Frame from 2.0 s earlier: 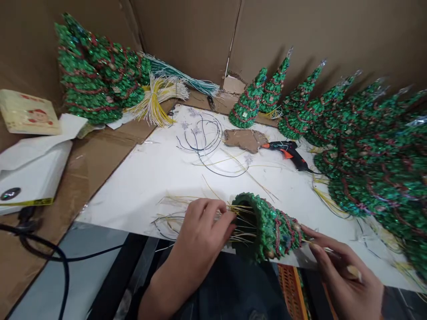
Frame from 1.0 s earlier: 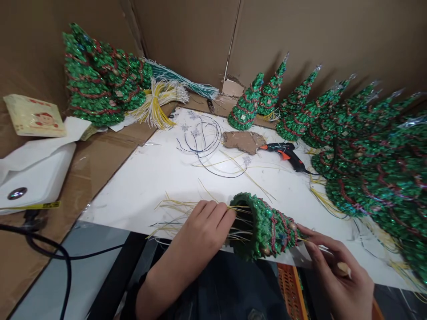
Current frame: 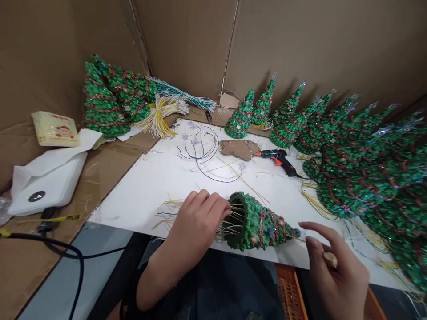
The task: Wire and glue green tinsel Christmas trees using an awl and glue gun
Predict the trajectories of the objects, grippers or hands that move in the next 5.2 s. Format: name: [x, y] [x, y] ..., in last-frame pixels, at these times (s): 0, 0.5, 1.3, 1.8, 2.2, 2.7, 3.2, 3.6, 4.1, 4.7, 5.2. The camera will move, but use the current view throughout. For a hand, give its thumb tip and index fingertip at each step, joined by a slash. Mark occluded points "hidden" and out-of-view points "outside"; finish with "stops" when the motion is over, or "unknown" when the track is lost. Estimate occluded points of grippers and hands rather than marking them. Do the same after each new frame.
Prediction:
green Christmas tree with star and trailing wires: [257, 223] [243, 226] [259, 220] [261, 219] [262, 219] [261, 219] [259, 218] [244, 211] [222, 208] stops
wooden-handled awl: [329, 258] [254, 222] [245, 217] [348, 260] [344, 247] [339, 243] [328, 239] [349, 239] [326, 234] [293, 226] [275, 217]
left hand: [225, 207]/[225, 214] [230, 204]/[232, 214] [240, 220]/[241, 225] [252, 221]/[244, 231] [253, 220]/[246, 231] [254, 221]/[247, 231] [248, 217]/[246, 227] [237, 212]/[233, 217] [218, 212]/[214, 208] [210, 203]/[206, 189] [210, 205]/[207, 199]
right hand: [305, 238]/[299, 230] [239, 216]/[238, 224] [238, 213]/[227, 210] [324, 233]/[306, 220] [318, 224]/[305, 225] [314, 224]/[305, 226] [309, 225]/[307, 231] [341, 229]/[336, 229] [260, 215]/[259, 196] [269, 227]/[282, 227] [259, 219]/[267, 215]

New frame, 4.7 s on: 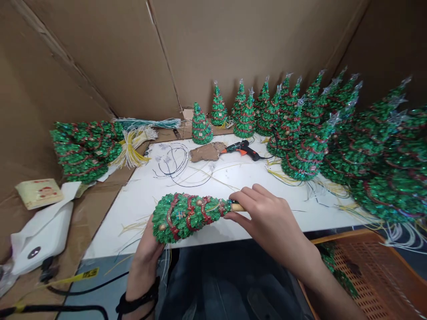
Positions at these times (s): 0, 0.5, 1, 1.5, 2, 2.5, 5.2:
green Christmas tree with star and trailing wires: [186, 215] [190, 214] [196, 207] [195, 209] [195, 208] [194, 208] [180, 215]
wooden-handled awl: [244, 207] [241, 204] [241, 200] [235, 205] [234, 203] [234, 205] [251, 263]
left hand: [178, 212]/[177, 201] [181, 213]/[181, 209] [170, 200]/[174, 205] [188, 214]/[189, 211] [189, 211]/[188, 220] [189, 214]/[187, 221] [138, 213]/[141, 214]
right hand: [227, 215]/[235, 211] [228, 211]/[234, 204] [231, 203]/[227, 192] [223, 203]/[221, 206] [226, 200]/[220, 204] [230, 204]/[221, 208] [203, 312]/[225, 260]

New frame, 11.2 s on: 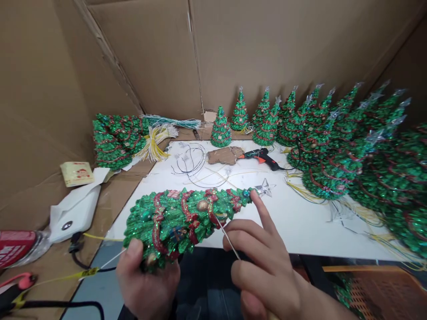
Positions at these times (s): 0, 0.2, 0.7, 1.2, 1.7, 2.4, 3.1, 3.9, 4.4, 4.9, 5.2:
green Christmas tree with star and trailing wires: [181, 220] [183, 220] [186, 219] [187, 219] [203, 224] [206, 223] [199, 220] [205, 224] [215, 232] [217, 231] [214, 227]
wooden-handled awl: [246, 270] [244, 270] [258, 274] [295, 213] [284, 199] [260, 195] [310, 237] [286, 208] [261, 197] [253, 194] [261, 188]
right hand: [255, 309]/[242, 290] outside/[239, 291] [274, 299]/[251, 292] [273, 219]/[289, 211] [278, 202]/[283, 197] [260, 187]/[261, 191] [288, 253]/[295, 240] [273, 220]/[270, 217] [261, 193]/[259, 197] [252, 190]/[254, 196] [260, 179]/[262, 187]

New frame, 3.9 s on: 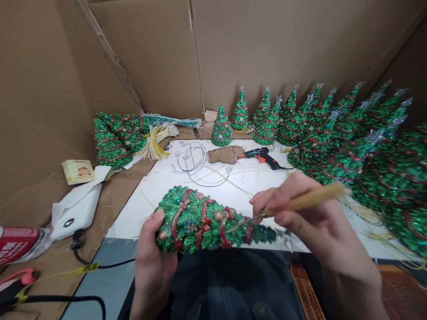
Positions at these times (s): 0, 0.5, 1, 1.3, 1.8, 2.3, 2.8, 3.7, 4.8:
green Christmas tree with star and trailing wires: [206, 222] [216, 230] [218, 229] [215, 225] [215, 221] [215, 222] [219, 230] [205, 217] [214, 211]
wooden-handled awl: [287, 205] [262, 195] [254, 192] [261, 187] [277, 187] [272, 195] [251, 195] [267, 266] [262, 271]
left hand: [164, 207]/[170, 204] [181, 202]/[187, 203] [186, 200]/[192, 199] [183, 199]/[189, 197] [183, 197]/[189, 196] [184, 198]/[192, 196] [187, 201]/[193, 204] [188, 196]/[188, 204] [201, 188]/[200, 195]
right hand: [274, 217]/[270, 214] [262, 191]/[260, 195] [253, 188]/[254, 194] [261, 177]/[263, 185] [280, 181]/[278, 187] [270, 196]/[267, 197] [249, 190]/[250, 196] [248, 252]/[243, 256] [250, 255]/[245, 270]

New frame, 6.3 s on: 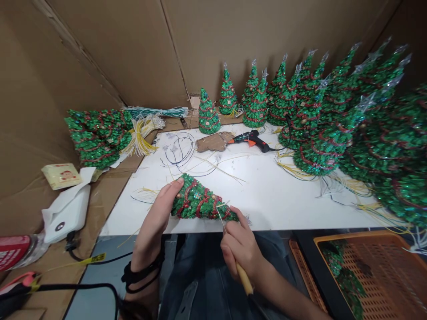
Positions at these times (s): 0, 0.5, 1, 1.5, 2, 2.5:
wooden-handled awl: [236, 255] [231, 255] [248, 241] [234, 217] [229, 218] [229, 217]
right hand: [225, 242]/[224, 257] [223, 242]/[221, 254] [239, 216]/[226, 205] [222, 205]/[218, 209] stops

